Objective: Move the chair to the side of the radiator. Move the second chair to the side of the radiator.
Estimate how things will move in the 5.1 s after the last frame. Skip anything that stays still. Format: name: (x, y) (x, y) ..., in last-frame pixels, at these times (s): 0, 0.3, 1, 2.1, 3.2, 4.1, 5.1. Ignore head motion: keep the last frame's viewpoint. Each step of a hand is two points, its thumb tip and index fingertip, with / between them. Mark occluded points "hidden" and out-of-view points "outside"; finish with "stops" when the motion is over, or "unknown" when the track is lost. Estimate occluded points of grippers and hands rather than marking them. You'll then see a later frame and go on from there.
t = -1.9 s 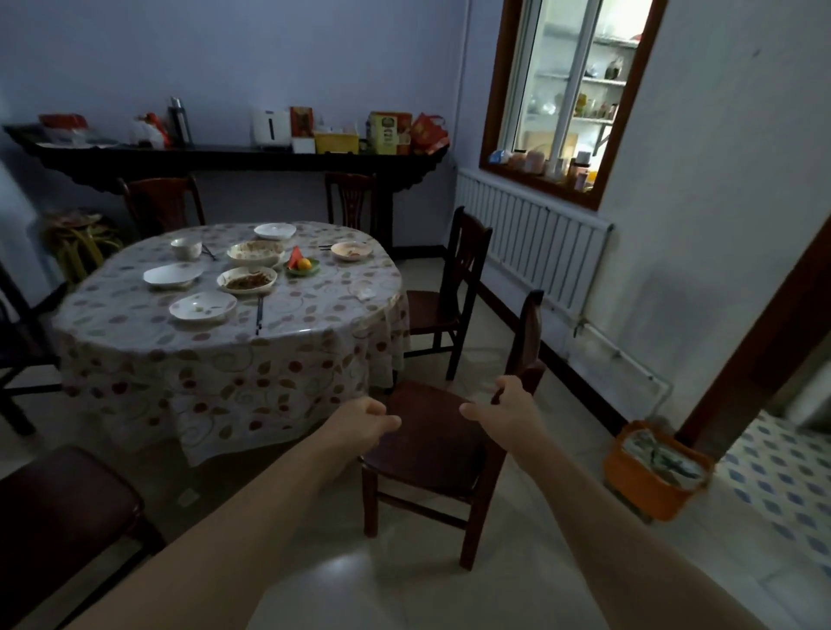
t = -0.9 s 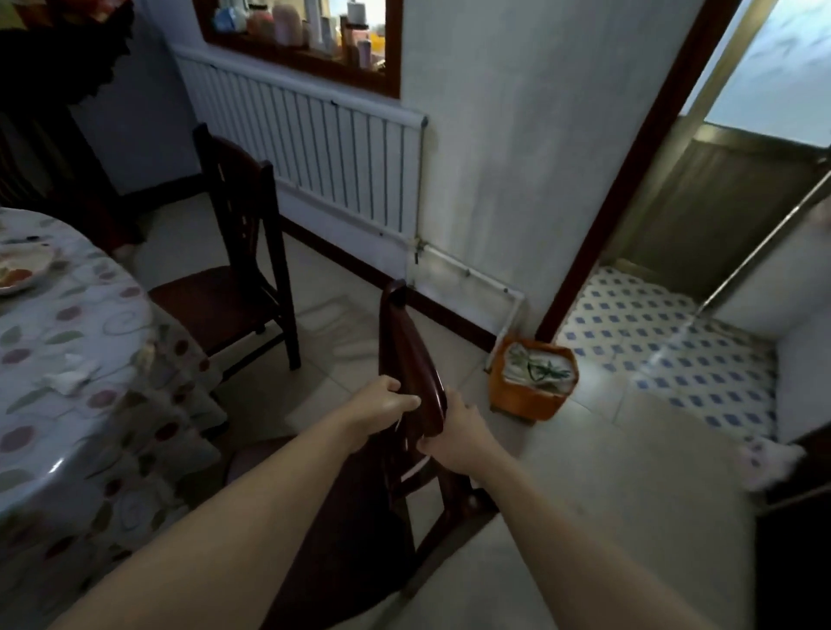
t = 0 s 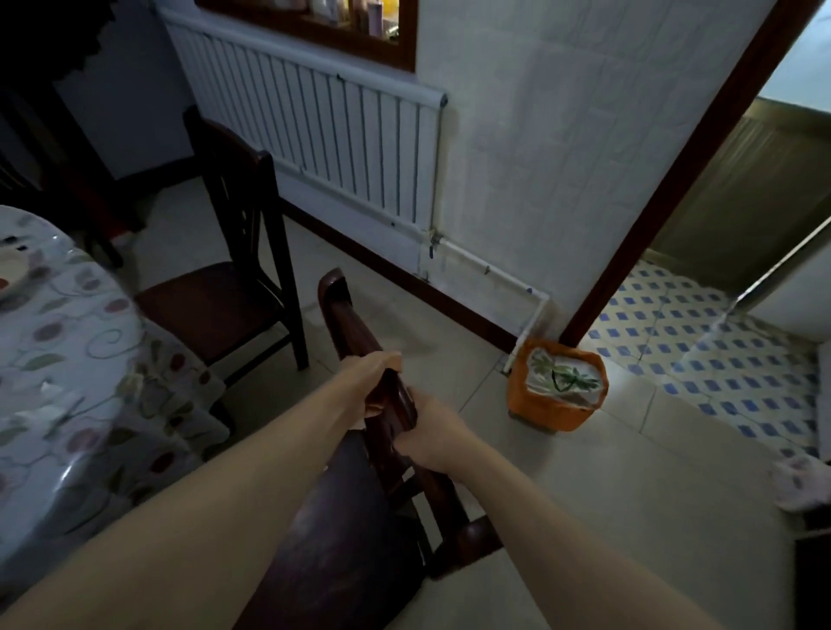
dark red wooden chair: (370, 494) (361, 438) (435, 313) (474, 278) (488, 282) (444, 363) (444, 363)
left hand: (404, 366)/(388, 372) (367, 303)/(361, 312) (458, 180)/(445, 194) (509, 144)/(477, 161) (519, 140)/(491, 157) (425, 138)/(399, 149) (234, 145)/(230, 158)
right hand: (395, 440)/(386, 412) (381, 366)/(370, 352) (486, 208)/(465, 198) (522, 163)/(513, 164) (531, 156)/(526, 153) (452, 153)/(446, 139) (259, 151)/(260, 132)

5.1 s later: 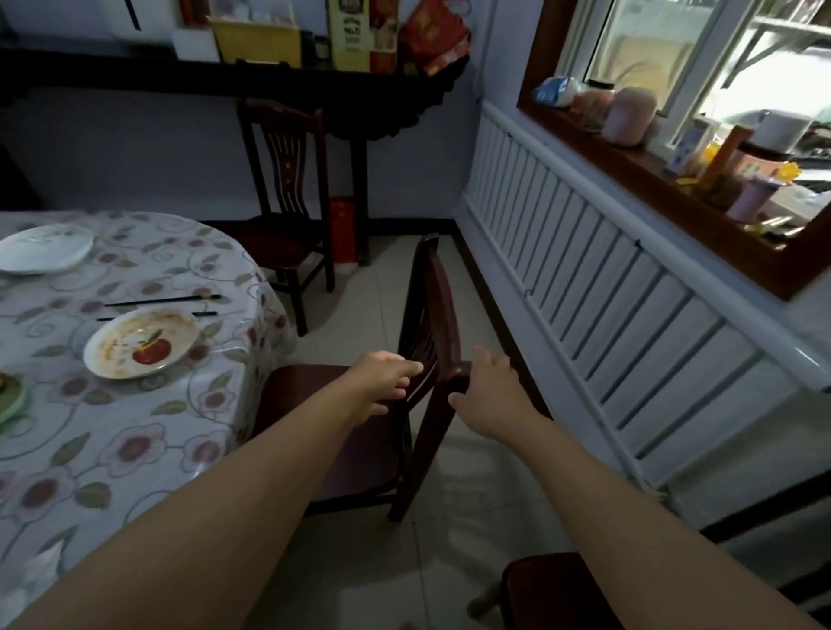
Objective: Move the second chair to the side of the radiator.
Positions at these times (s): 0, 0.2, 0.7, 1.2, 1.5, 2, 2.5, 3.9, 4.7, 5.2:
dark red wooden chair: (383, 435) (383, 435) (400, 399) (408, 400) (408, 378) (482, 337) (559, 355) (577, 383) (571, 383) (556, 370)
left hand: (421, 365)/(411, 365) (422, 327)/(413, 329) (447, 289)/(430, 293) (456, 296)/(441, 301) (447, 272)/(446, 272) (518, 237)/(517, 234) (629, 240)/(595, 250) (672, 259)/(620, 262) (661, 264)/(628, 270) (617, 242)/(594, 247)
right hand: (449, 393)/(472, 352) (446, 353)/(470, 313) (440, 327)/(451, 319) (435, 329)/(440, 332) (433, 304)/(438, 303) (517, 267)/(516, 267) (625, 273)/(621, 272) (664, 301)/(684, 289) (639, 302)/(683, 280) (607, 274)/(634, 253)

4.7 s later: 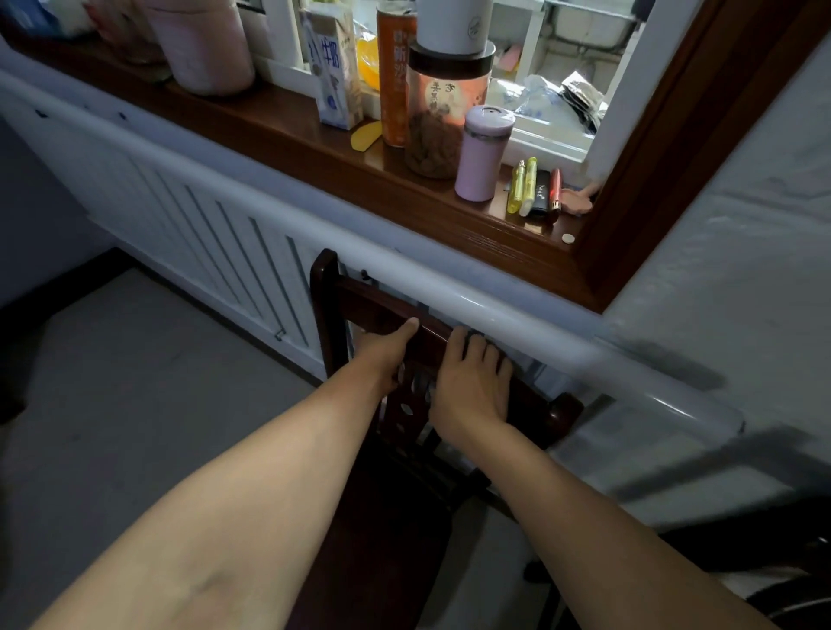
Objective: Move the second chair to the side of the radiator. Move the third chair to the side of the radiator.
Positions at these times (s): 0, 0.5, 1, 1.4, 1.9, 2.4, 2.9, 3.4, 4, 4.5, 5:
dark red wooden chair: (409, 474) (159, 288) stops
left hand: (420, 317)/(380, 330) (338, 349)/(307, 352) outside outside outside outside outside outside outside outside outside
right hand: (432, 399)/(462, 322) (362, 418)/(375, 339) (47, 536)/(53, 444) outside outside outside outside outside outside outside outside

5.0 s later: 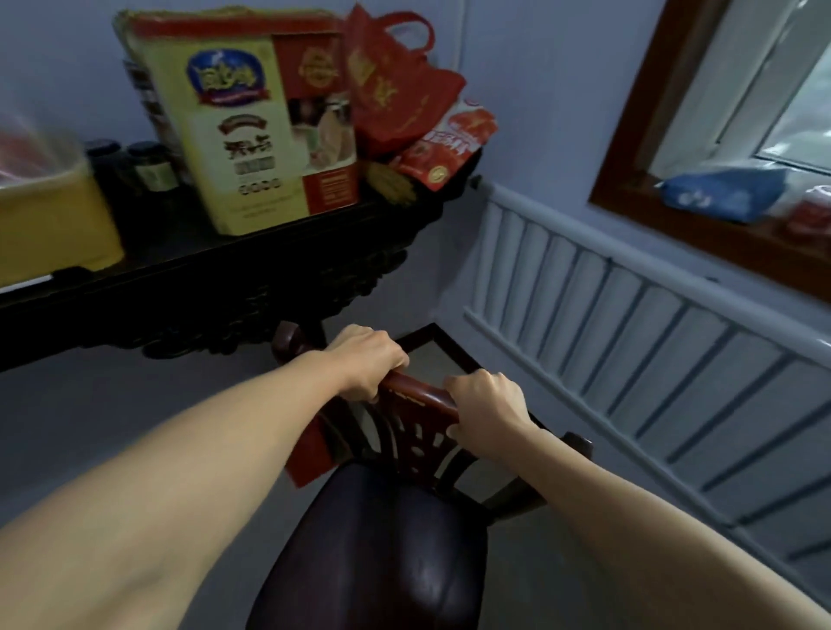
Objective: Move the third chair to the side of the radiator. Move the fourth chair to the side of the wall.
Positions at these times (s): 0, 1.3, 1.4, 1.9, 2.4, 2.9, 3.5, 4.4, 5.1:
dark red wooden chair: (403, 491) (595, 426) (598, 424) (603, 423) (603, 420) (592, 426) (592, 426) hidden hidden
left hand: (375, 370)/(389, 374) (652, 301)/(659, 301) (656, 301)/(664, 299) (653, 303)/(675, 293) (648, 312)/(673, 288) (633, 318)/(648, 279) (503, 347)/(491, 309) outside outside
right hand: (452, 418)/(449, 397) (710, 337)/(709, 325) (713, 337)/(715, 321) (706, 348)/(726, 321) (690, 343)/(726, 314) (660, 337)/(676, 307) (537, 353)/(534, 322) (44, 561)/(18, 500) outside

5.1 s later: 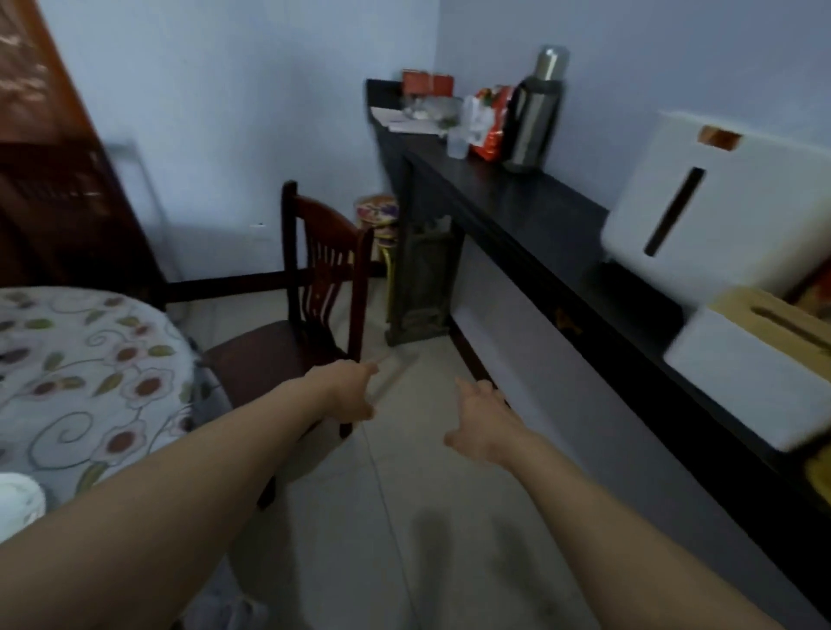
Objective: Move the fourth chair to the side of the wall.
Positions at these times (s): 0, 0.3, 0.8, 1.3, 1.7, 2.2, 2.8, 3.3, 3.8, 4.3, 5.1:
dark red wooden chair: (301, 331) (301, 331) (301, 331) (301, 331) (321, 325) (302, 315) (281, 268) (301, 222) (306, 202) stops
left hand: (373, 409)/(376, 361) (357, 346)/(355, 314) (325, 263)/(320, 238) (323, 226)/(325, 202) (323, 224)/(332, 204) (298, 212)/(303, 206) (252, 171)/(258, 169) (275, 137)/(277, 137) (286, 129)/(287, 127) (297, 133)/(298, 131) (293, 132)/(298, 127)
right hand: (439, 431)/(457, 375) (409, 353)/(417, 313) (360, 268)/(365, 243) (343, 224)/(345, 203) (335, 230)/(332, 221) (309, 219)/(306, 220) (281, 176)/(273, 178) (298, 144)/(291, 144) (306, 136)/(302, 137) (316, 130)/(313, 130) (313, 137)/(311, 135)

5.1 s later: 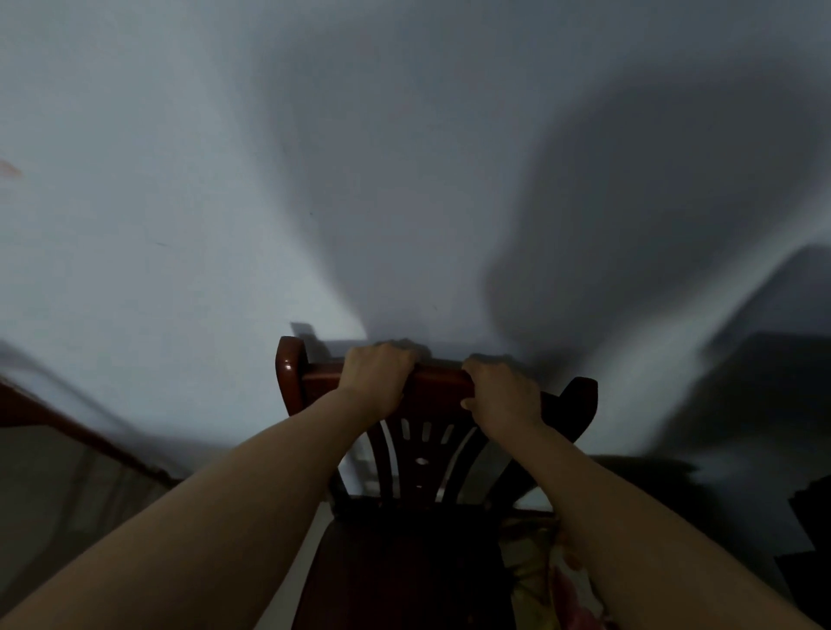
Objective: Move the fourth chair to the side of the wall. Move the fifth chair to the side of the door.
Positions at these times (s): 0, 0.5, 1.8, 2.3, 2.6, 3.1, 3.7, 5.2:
dark red wooden chair: (418, 509) (411, 511) (285, 474) stops
dark red wooden chair: outside outside outside outside outside outside outside (144, 496)
left hand: (404, 376)/(428, 343) (393, 385)/(405, 345) outside outside outside outside outside outside
right hand: (466, 395)/(462, 377) (452, 401)/(455, 364) outside outside outside outside outside outside

